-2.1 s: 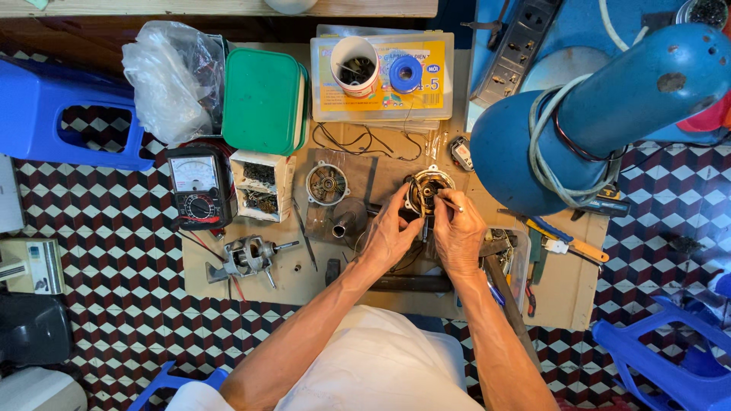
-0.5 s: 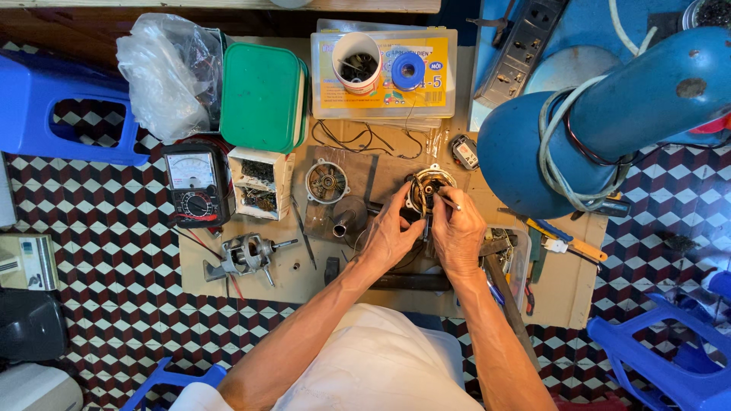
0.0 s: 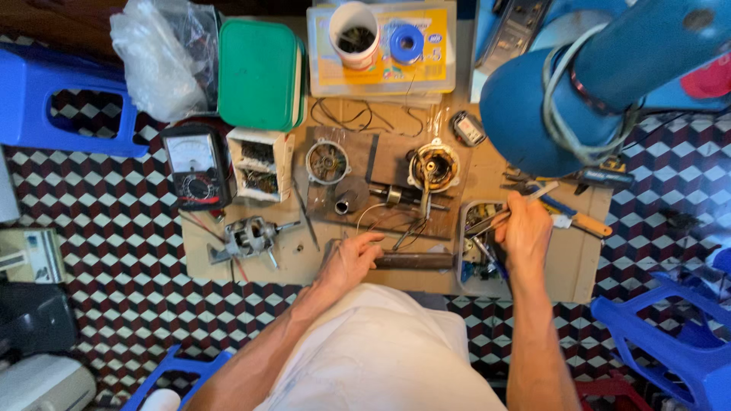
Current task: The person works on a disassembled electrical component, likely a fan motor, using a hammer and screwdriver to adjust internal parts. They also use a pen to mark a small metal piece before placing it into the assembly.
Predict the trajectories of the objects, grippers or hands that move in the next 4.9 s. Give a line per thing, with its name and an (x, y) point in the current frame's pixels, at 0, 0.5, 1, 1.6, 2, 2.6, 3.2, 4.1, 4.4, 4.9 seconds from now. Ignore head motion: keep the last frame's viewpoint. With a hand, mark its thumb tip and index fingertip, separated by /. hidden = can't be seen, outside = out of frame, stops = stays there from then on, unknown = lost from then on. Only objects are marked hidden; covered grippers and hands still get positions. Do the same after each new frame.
small wooden-handled hammer: (489, 226) (489, 226) (489, 226) (489, 226) (495, 259) (491, 260) stops
thin flat metal tool: (537, 194) (484, 198) stops
small metal punch: hidden hidden hidden (379, 263) (433, 200) (437, 178) stops
left hand: (377, 243)/(380, 235) (330, 249)/(331, 254) (403, 252)/(395, 248) (387, 265)/(382, 255) (425, 205)/(429, 190) (434, 181)/(435, 169) stops
right hand: (513, 194)/(505, 208) (484, 231)/(492, 227) (423, 303)/(426, 297) (443, 326)/(443, 319) (513, 283)/(519, 277) (495, 278)/(513, 268) (498, 279)/(515, 268) (492, 278)/(508, 270) stops

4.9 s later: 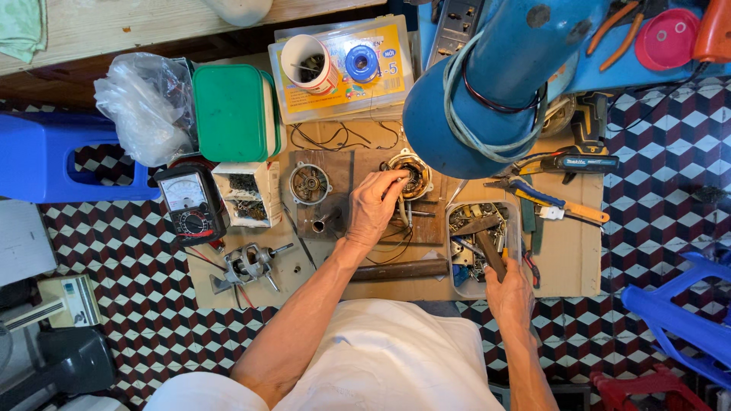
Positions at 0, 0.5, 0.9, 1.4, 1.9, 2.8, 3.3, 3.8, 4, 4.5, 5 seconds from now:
small wooden-handled hammer: (492, 256) (490, 254) (490, 255) (490, 256) (493, 258) (484, 263) (482, 261) (473, 258) (472, 258) (470, 257) (414, 215)
right hand: (488, 268)/(506, 258) (487, 268)/(504, 258) (487, 268)/(503, 259) (488, 268)/(503, 258) (488, 270)/(502, 262) (473, 272)/(486, 265) (470, 269)/(482, 258) (461, 267)/(474, 258) (461, 267)/(473, 255) (460, 267)/(470, 257) (415, 238)/(429, 209)

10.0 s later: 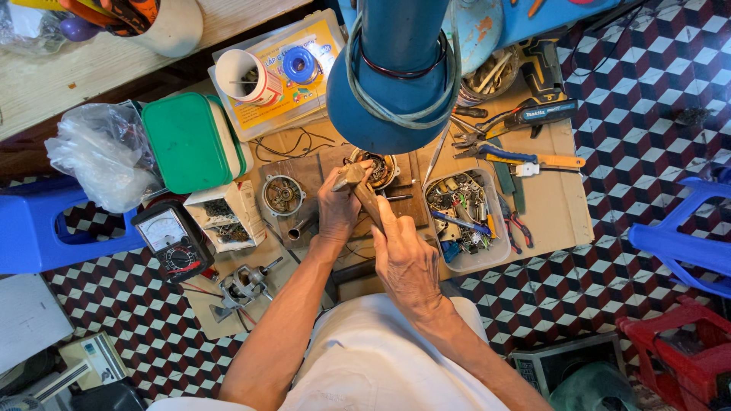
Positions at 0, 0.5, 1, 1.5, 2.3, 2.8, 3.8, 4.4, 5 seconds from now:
small wooden-handled hammer: (370, 204) (380, 201) (381, 200) (370, 217) (377, 221) (372, 207) (377, 203) (378, 205) (370, 217)
right hand: (377, 232)/(383, 196) (383, 226)/(393, 193) (386, 227)/(396, 194) (378, 244)/(384, 206) (387, 251)/(391, 216) (381, 236)/(385, 200) (385, 231)/(392, 195) (385, 230)/(391, 197) (382, 245)/(385, 210)

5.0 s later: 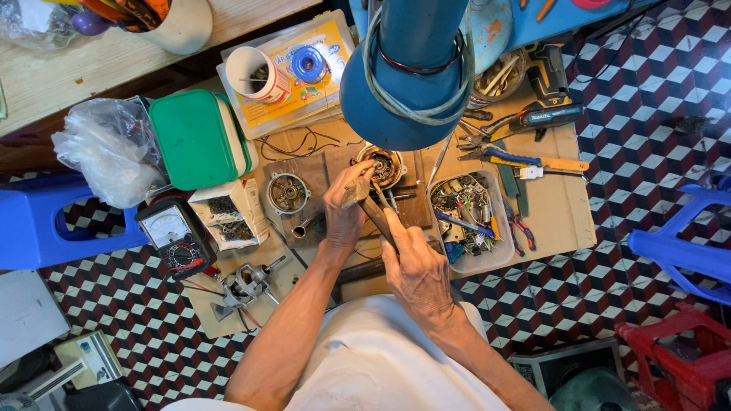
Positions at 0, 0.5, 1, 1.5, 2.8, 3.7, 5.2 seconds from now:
small wooden-handled hammer: (376, 216) (385, 210) (396, 207) (403, 199) (418, 203) (395, 205) (414, 200)
right hand: (387, 244)/(391, 209) (393, 237)/(399, 203) (402, 230)/(409, 198) (410, 218)/(411, 186) (417, 222)/(424, 191) (401, 227)/(403, 195) (413, 221)/(420, 191)

